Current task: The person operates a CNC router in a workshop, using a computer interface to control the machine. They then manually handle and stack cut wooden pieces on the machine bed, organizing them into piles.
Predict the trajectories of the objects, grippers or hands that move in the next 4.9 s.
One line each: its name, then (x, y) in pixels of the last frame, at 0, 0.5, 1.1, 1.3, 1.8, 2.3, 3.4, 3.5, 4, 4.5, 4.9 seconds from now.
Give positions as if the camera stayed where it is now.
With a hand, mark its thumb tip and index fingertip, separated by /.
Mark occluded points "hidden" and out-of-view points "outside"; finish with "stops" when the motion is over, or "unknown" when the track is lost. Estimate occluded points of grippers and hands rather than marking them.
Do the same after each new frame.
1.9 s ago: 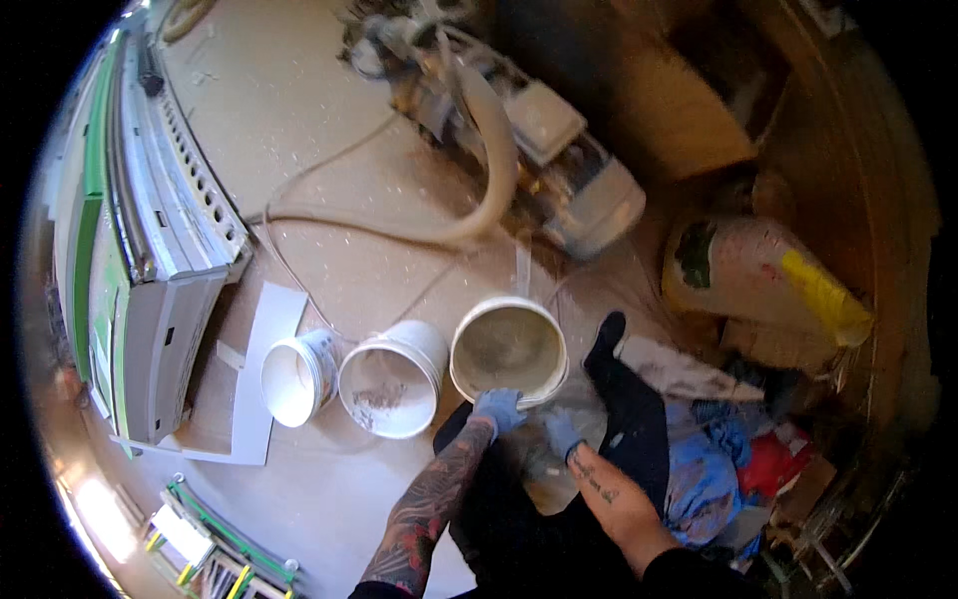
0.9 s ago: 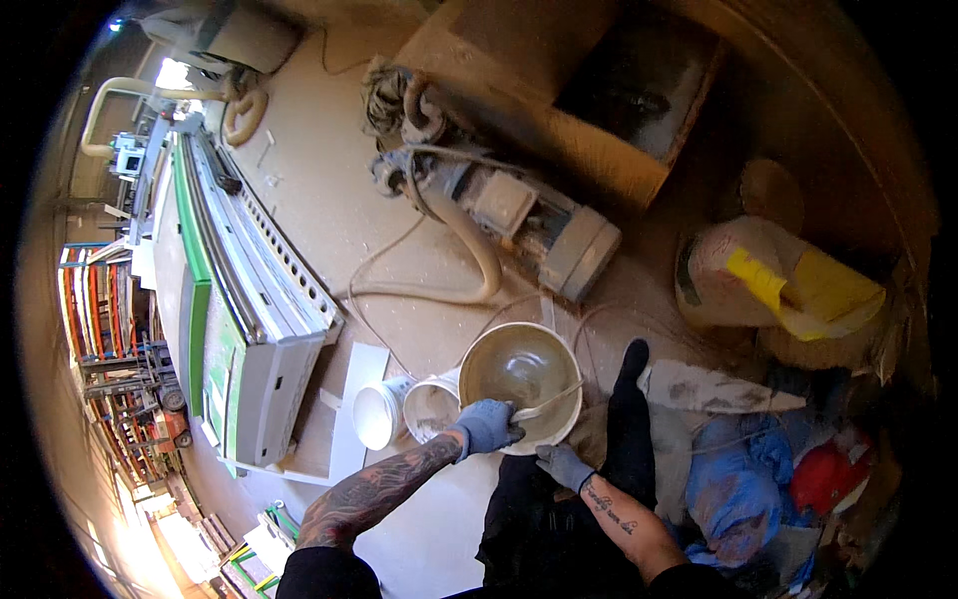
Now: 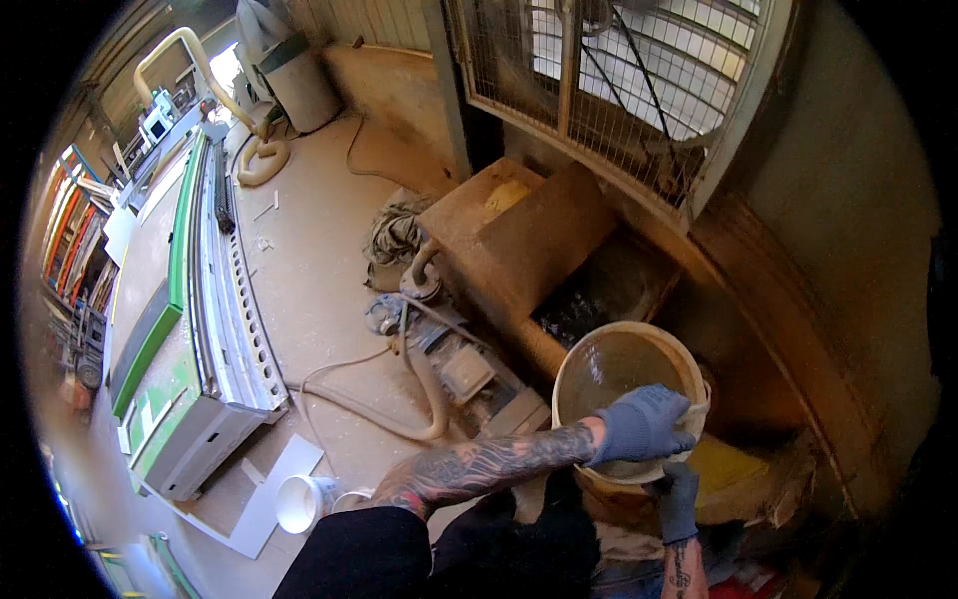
large cream plastic bucket: (629, 404) (677, 346) (670, 342) (675, 333) (672, 324) (649, 319) (617, 362) (605, 369) (473, 492) (390, 534) (415, 516)
left hand: (686, 441)/(681, 413) (732, 352)/(716, 341) (697, 330)/(689, 323) (689, 310)/(681, 306) (658, 300)/(648, 294) (604, 276)/(595, 273) (635, 370)/(630, 361) (628, 379)/(624, 369) (518, 493)/(520, 482) (400, 530)/(402, 523) outside
right hand: (669, 467)/(662, 470) (719, 385)/(709, 387) (706, 364)/(698, 370) (700, 343)/(697, 355) (671, 307)/(670, 314) (624, 271)/(619, 276) (654, 392)/(646, 395) (652, 405)/(642, 406) (576, 469)/(577, 460) (399, 507)/(394, 507) (431, 510)/(437, 503)

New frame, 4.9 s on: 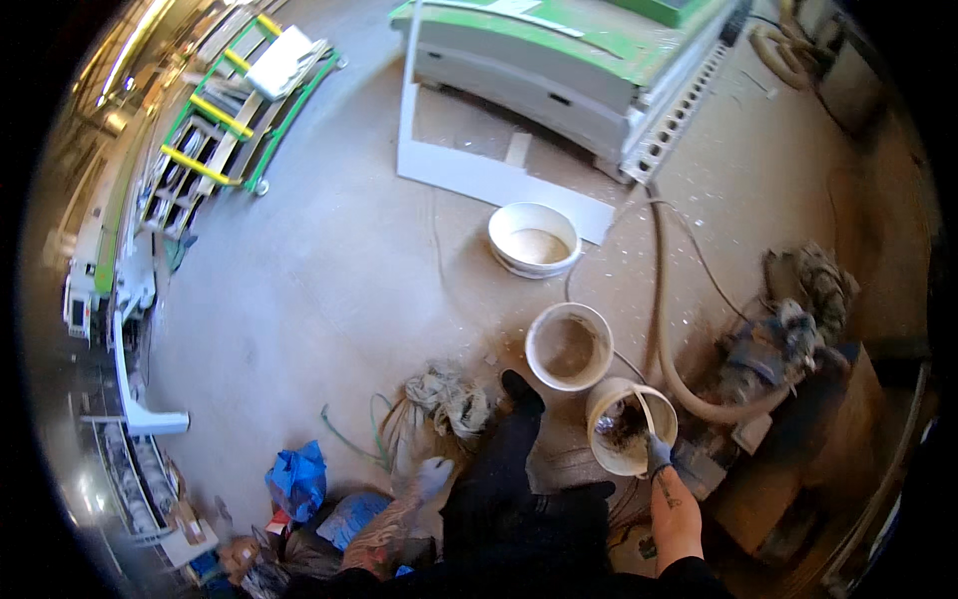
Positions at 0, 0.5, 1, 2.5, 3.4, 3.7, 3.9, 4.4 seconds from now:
large cream plastic bucket: (630, 427) (602, 387) hidden hidden hidden hidden hidden hidden
left hand: (459, 460)/(455, 462) (368, 358)/(375, 361) (296, 246)/(304, 254) (307, 38)/(308, 44) outside outside outside outside
right hand: (651, 449)/(655, 448) (568, 395)/(576, 397) (428, 182)/(435, 189) outside outside outside outside outside

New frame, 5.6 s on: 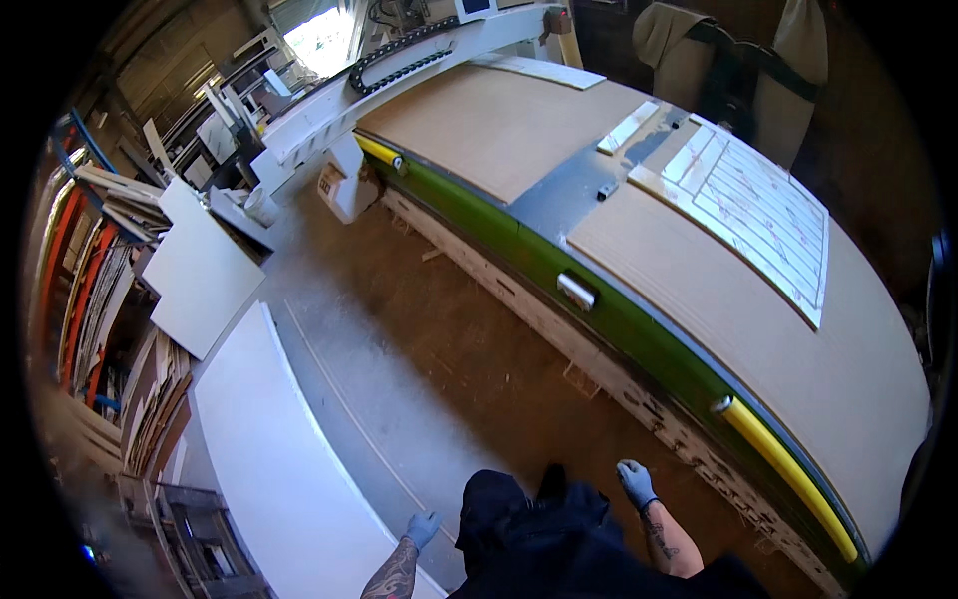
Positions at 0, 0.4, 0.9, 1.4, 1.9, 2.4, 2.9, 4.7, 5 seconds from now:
plain white board strip: (627, 127) (627, 127) (627, 127) (627, 127) (629, 136) (617, 144) (582, 169) (575, 160) (575, 160)
left hand: (442, 514)/(438, 515) (428, 386)/(425, 391) (492, 268)/(492, 267) (584, 165)/(580, 164) (615, 156)/(604, 141) (587, 153)/(595, 161) (544, 189)/(560, 195) (635, 191)/(649, 169) (640, 189)/(661, 174)
right hand: (621, 468)/(620, 466) (606, 405)/(606, 405) (624, 375)/(624, 375) (600, 364)/(596, 368) (590, 333)/(584, 336) (587, 355)/(582, 357) (610, 433)/(605, 434) (660, 311)/(685, 301) (663, 314)/(686, 306)

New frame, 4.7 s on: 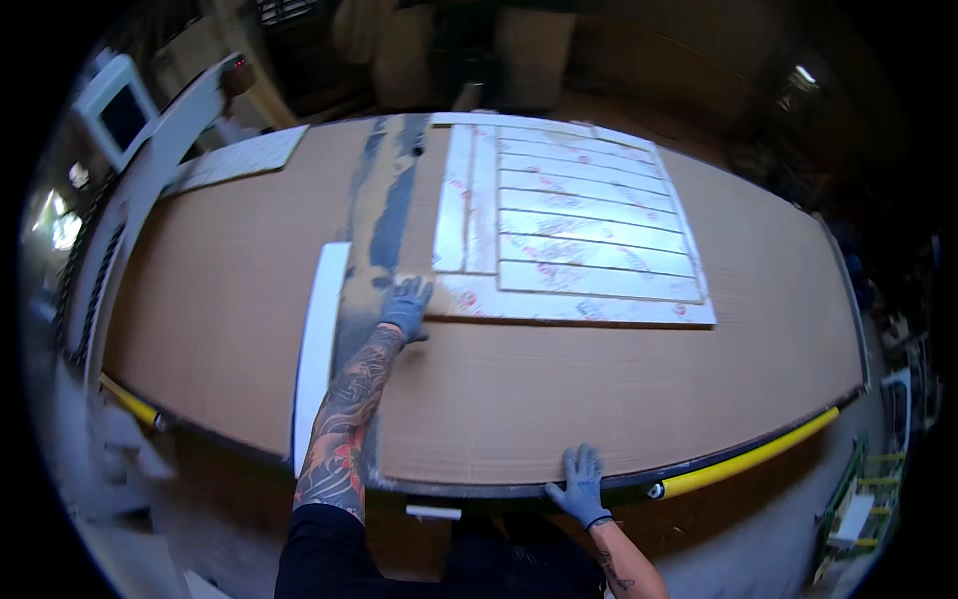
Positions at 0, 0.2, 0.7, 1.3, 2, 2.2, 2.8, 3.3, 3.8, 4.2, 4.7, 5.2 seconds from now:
L-shaped white offcut frame: (572, 308) (580, 309) (586, 313) (601, 312) (633, 292) (673, 319) (671, 462) (628, 478) (601, 465) (613, 462) (717, 370) (712, 372)
left hand: (423, 332)/(425, 285) (427, 320)/(443, 270) (438, 325)/(459, 285) (452, 331)/(480, 280) (514, 295)/(546, 257) (574, 338)/(598, 307) (529, 482)/(568, 439) (470, 458)/(491, 425) (612, 490)/(602, 485) (619, 467)/(606, 453) (867, 357)/(859, 346) (848, 358)/(835, 345)
right hand: (548, 486)/(569, 451) (553, 487)/(573, 453) (548, 482)/(568, 451) (553, 481)/(569, 452) (553, 476)/(567, 450) (556, 477)/(569, 451) (651, 514)/(657, 498) (686, 568)/(689, 560) (742, 475)/(734, 479) (745, 473)/(729, 483) (742, 467)/(717, 475) (744, 472)/(717, 480)

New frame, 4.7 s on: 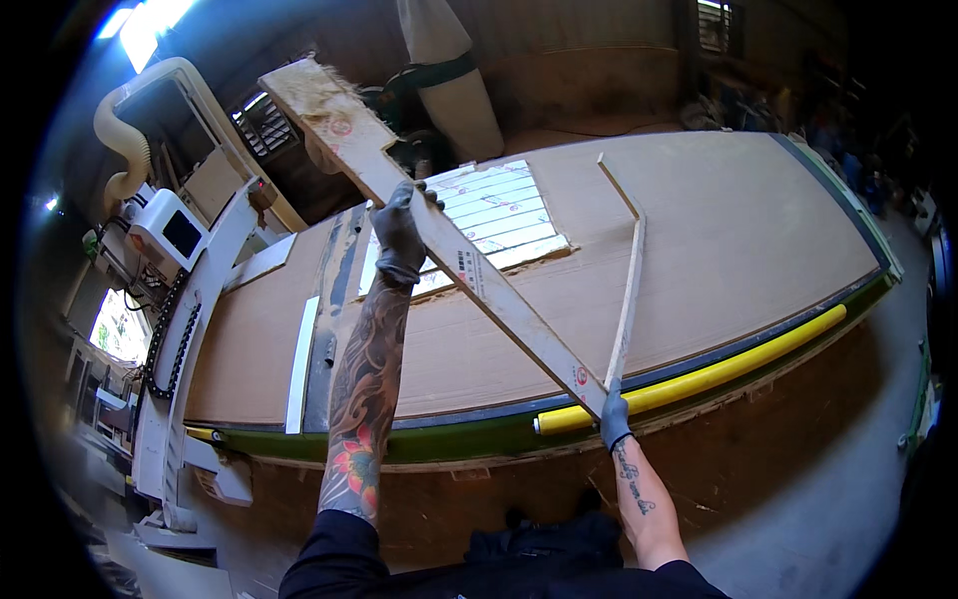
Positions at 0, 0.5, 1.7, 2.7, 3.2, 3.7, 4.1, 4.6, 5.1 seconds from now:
L-shaped white offcut frame: (472, 274) (458, 275) (350, 504) outside hidden hidden hidden hidden hidden
left hand: (404, 184)/(416, 182) (397, 197)/(403, 197) (302, 450)/(315, 437) outside outside outside outside outside outside
right hand: (616, 377)/(598, 394) (616, 380)/(594, 397) (590, 489)/(568, 460) (489, 532)/(468, 535) outside outside unknown

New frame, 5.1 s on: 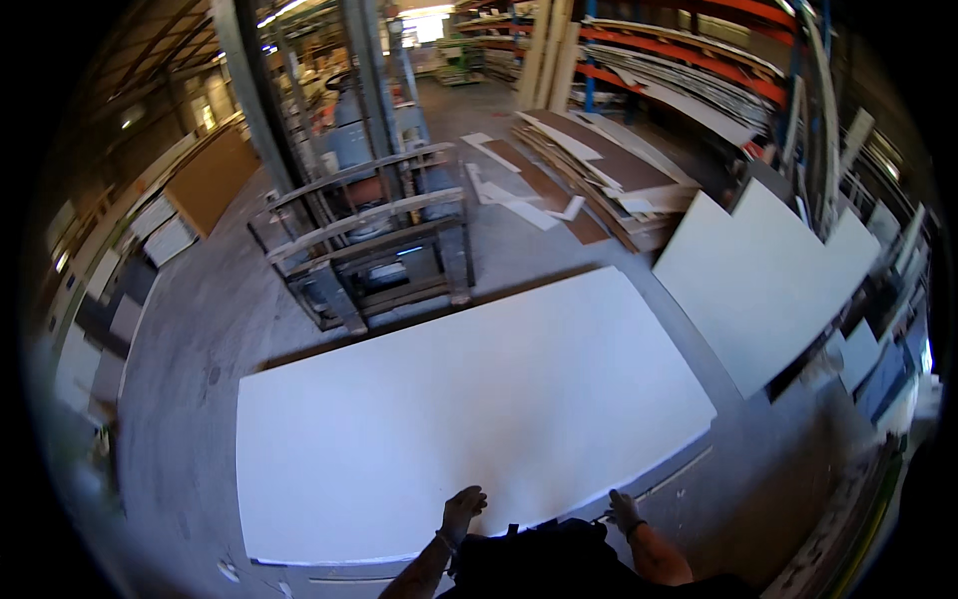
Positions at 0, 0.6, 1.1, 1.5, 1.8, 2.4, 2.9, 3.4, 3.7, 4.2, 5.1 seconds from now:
left hand: (475, 492)/(481, 489) (523, 494)/(527, 494) (560, 498)/(565, 499) outside outside outside unknown
right hand: (611, 491)/(611, 498) outside (405, 578)/(401, 578) (366, 595)/(369, 596) (341, 586)/(338, 589) outside outside unknown

